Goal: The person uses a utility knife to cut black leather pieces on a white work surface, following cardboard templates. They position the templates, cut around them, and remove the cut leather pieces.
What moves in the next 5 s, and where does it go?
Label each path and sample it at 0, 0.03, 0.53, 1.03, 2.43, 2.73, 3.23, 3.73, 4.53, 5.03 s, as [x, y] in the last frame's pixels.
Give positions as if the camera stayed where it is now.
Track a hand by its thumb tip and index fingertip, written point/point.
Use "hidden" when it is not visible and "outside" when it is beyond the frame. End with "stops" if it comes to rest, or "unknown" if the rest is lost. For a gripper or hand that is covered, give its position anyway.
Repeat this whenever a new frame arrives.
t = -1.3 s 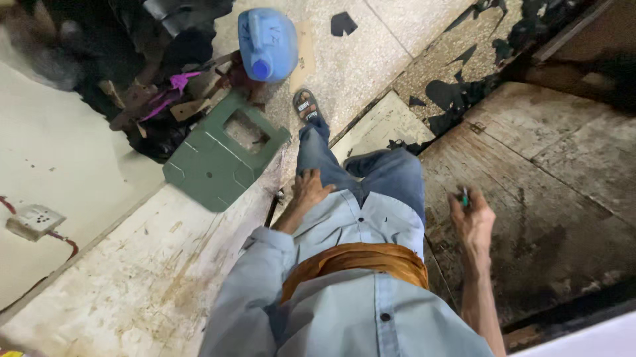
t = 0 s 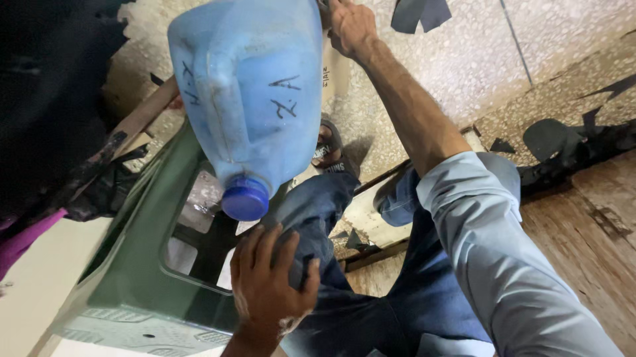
long curved cardboard template with handwriting: [336, 71] [336, 75] [374, 76] [378, 91] outside outside outside outside stops
small black leather strip: [419, 12] [419, 12] [415, 3] [412, 48] outside outside outside outside stops
teal utility knife: hidden hidden [416, 12] [422, 48] outside outside outside outside stops
left hand: [312, 260]/[293, 234] [312, 260]/[294, 234] [327, 272]/[311, 246] [332, 269]/[318, 249] outside outside outside outside outside outside
right hand: [325, 22]/outside [325, 25]/outside [403, 34]/[417, 9] [413, 55]/[425, 43] outside outside outside outside outside outside

